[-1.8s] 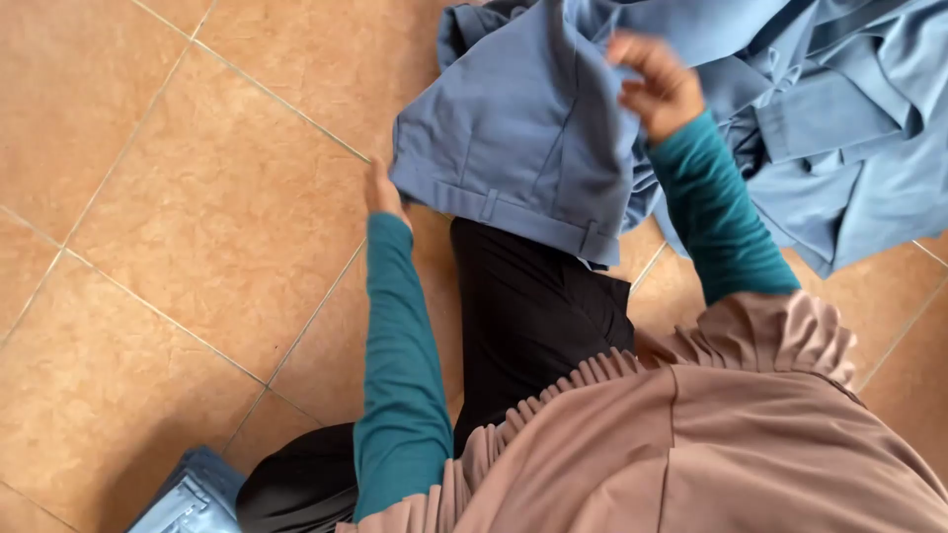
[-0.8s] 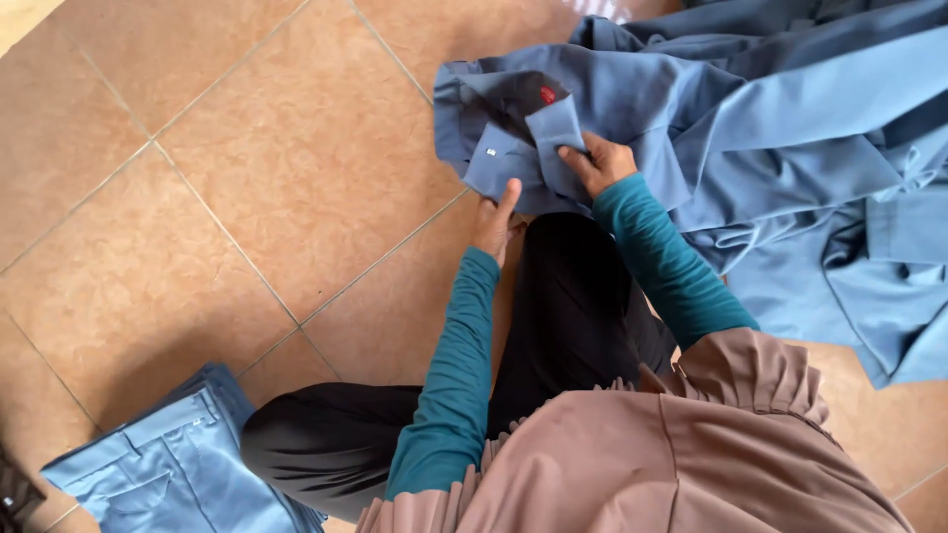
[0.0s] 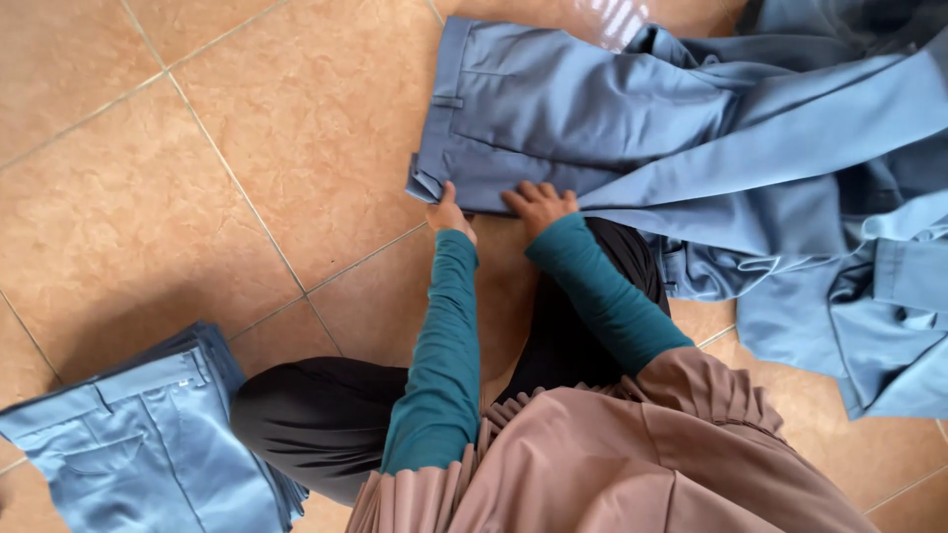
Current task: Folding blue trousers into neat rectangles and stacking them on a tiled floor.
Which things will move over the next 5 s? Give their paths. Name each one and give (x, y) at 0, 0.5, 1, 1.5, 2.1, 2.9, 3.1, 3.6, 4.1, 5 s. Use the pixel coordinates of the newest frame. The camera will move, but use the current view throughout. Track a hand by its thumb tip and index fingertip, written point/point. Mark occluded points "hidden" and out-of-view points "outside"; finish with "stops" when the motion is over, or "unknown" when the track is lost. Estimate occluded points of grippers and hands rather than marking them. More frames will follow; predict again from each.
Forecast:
blue trousers: (652, 133) (465, 157) (376, 180) (342, 204) (308, 221) (234, 210) (211, 204) (311, 217) stops
left hand: (451, 173)/(443, 186) (234, 251)/(226, 267) (320, 266)/(368, 277) (251, 253)/(289, 246) (213, 267)/(243, 283) (75, 244)/(115, 228) (40, 271)/(59, 235) (245, 306)/(226, 331) (334, 235)/(310, 215) (359, 245)/(336, 221)
right hand: (525, 216)/(503, 197) (416, 241)/(390, 227) (390, 244)/(387, 245) (476, 242)/(472, 218) (462, 219)/(464, 216) (523, 106)/(546, 118) (553, 115)/(530, 87) (532, 177)/(538, 161) (504, 175)/(521, 159) (503, 188)/(522, 173)

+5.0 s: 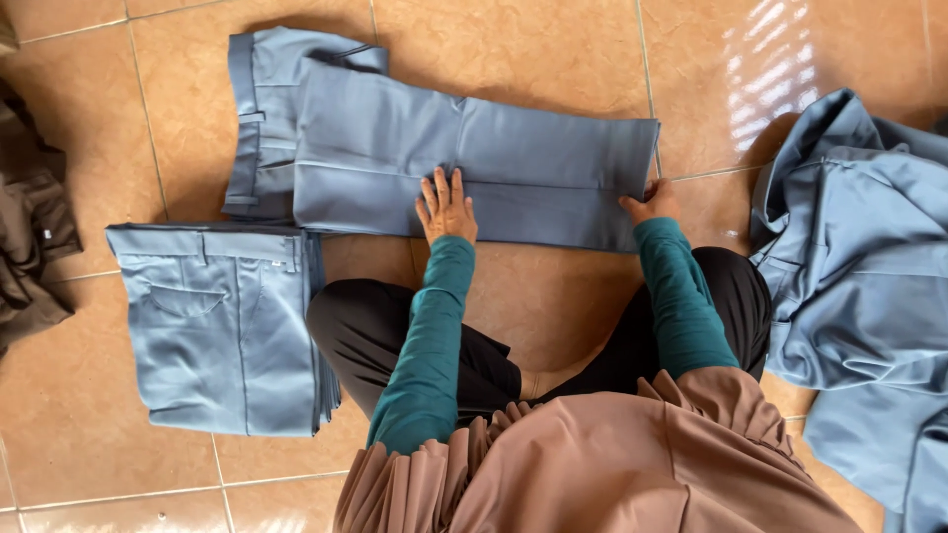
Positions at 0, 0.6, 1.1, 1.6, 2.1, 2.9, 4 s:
blue trousers: (437, 155) (541, 168) (455, 152) (454, 152) (452, 153) (574, 210) (540, 188)
left hand: (468, 201)/(456, 171) (630, 231)/(627, 206) (456, 173)/(473, 179) (461, 196)/(454, 207) (448, 202)/(439, 205) (602, 296)/(601, 252) (454, 205)/(443, 197)
right hand: (621, 199)/(645, 191) (803, 202)/(809, 171) (544, 168)/(565, 116) (632, 206)/(660, 190) (613, 217)/(633, 221) (744, 214)/(753, 207) (546, 239)/(559, 206)

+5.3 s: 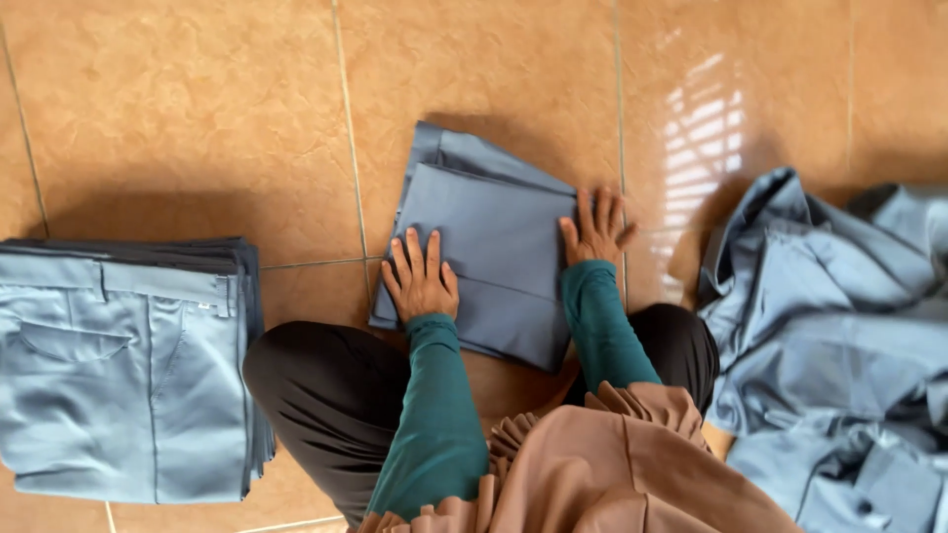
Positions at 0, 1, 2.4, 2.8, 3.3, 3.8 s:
blue trousers: (486, 244) (482, 237) (494, 236) (448, 272) (493, 191) (497, 221)
left hand: (445, 263)/(436, 231) (445, 263)/(438, 230) (433, 260)/(389, 242) (418, 306)/(392, 284) (530, 299)/(523, 335) (427, 293)/(393, 287)
right hand: (562, 222)/(582, 191) (513, 257)/(523, 222) (500, 360)/(525, 288) (536, 346)/(500, 295) (537, 273)/(537, 267) (550, 296)/(570, 276)

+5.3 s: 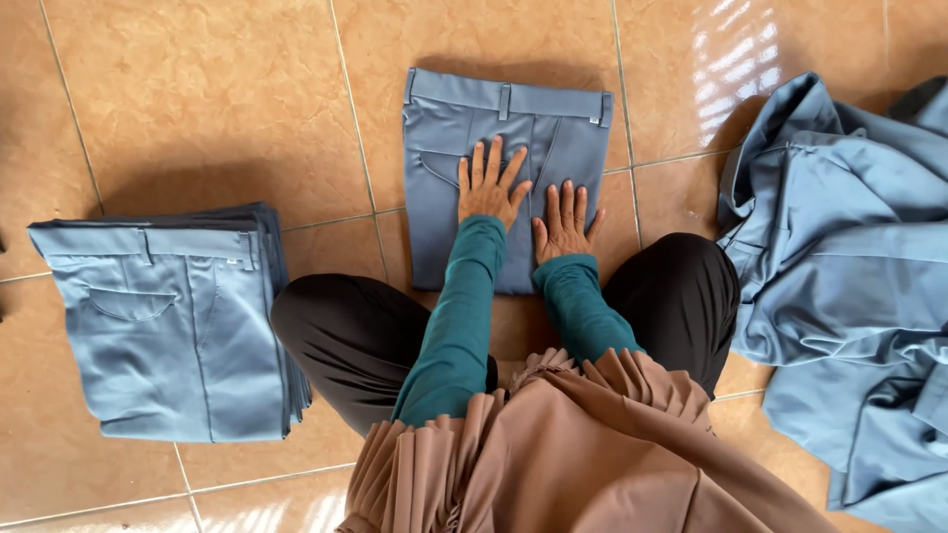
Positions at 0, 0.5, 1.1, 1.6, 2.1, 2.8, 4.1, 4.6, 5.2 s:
blue trousers: (504, 175) (508, 171) (494, 184) (508, 175) (183, 236) (231, 287) (220, 299) (216, 299) (218, 271)
left hand: (531, 183)/(523, 149) (530, 282)/(537, 300) (505, 289)/(491, 296) (447, 281)/(442, 282) (95, 425)/(81, 420) (237, 423)/(223, 426) (215, 289)/(178, 291) (215, 287)/(172, 288) (269, 239)/(219, 225)
right hand: (535, 220)/(552, 187) (537, 218)/(555, 184) (570, 167)/(576, 152) (589, 141)/(586, 133) (161, 186)/(158, 132) (268, 263)/(277, 217) (224, 277)/(199, 245) (215, 279)/(185, 246) (281, 225)/(261, 185)

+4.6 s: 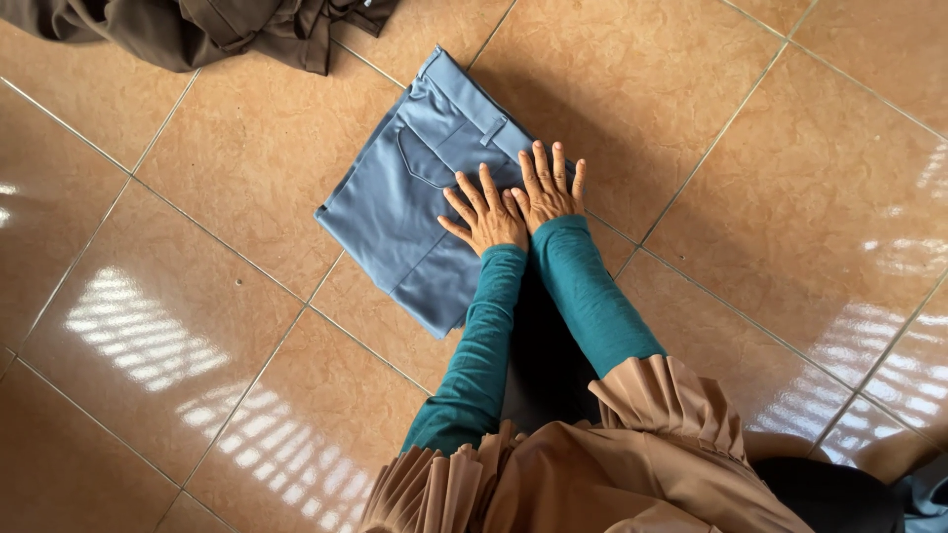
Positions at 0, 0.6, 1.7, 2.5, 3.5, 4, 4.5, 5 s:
blue trousers: (444, 190) (827, 336) stops
left hand: (508, 194)/(483, 168) (591, 202)/(576, 164) outside (861, 472)/(893, 475) outside (941, 454)/(911, 417) (887, 419)/(850, 385) (905, 415)/(835, 410)
right hand: (514, 190)/(521, 151) (596, 199)/(618, 164) outside outside outside outside outside/(943, 485) outside

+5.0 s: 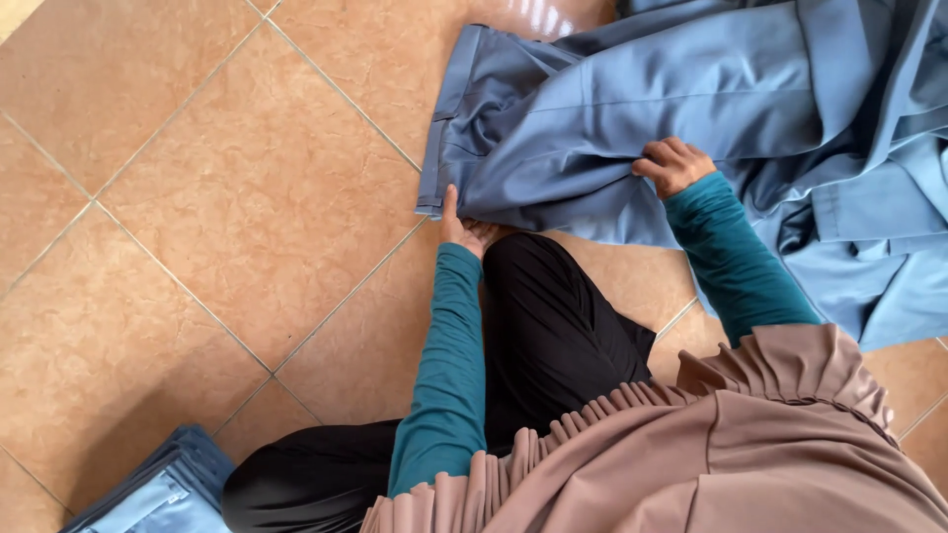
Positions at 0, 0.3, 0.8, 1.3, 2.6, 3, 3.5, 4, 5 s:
blue trousers: (652, 118) (651, 134) (599, 141) (408, 197) (282, 282) (237, 315) (230, 337) (247, 324) (225, 325)
left hand: (453, 180)/(472, 203) (454, 171)/(457, 169) (379, 184)/(391, 182) (151, 348)/(169, 327) (186, 342)/(218, 331) (83, 445)/(123, 420) (281, 351)/(318, 356) (291, 343)/(301, 358) (235, 341)/(267, 342)
right hand: (642, 158)/(644, 172) (734, 165)/(703, 163) (577, 220)/(589, 228) (381, 258)/(385, 257) (440, 280)/(451, 276) (406, 303)/(413, 307) (379, 322)/(388, 316) (429, 248)/(433, 256) (424, 221)/(415, 214)

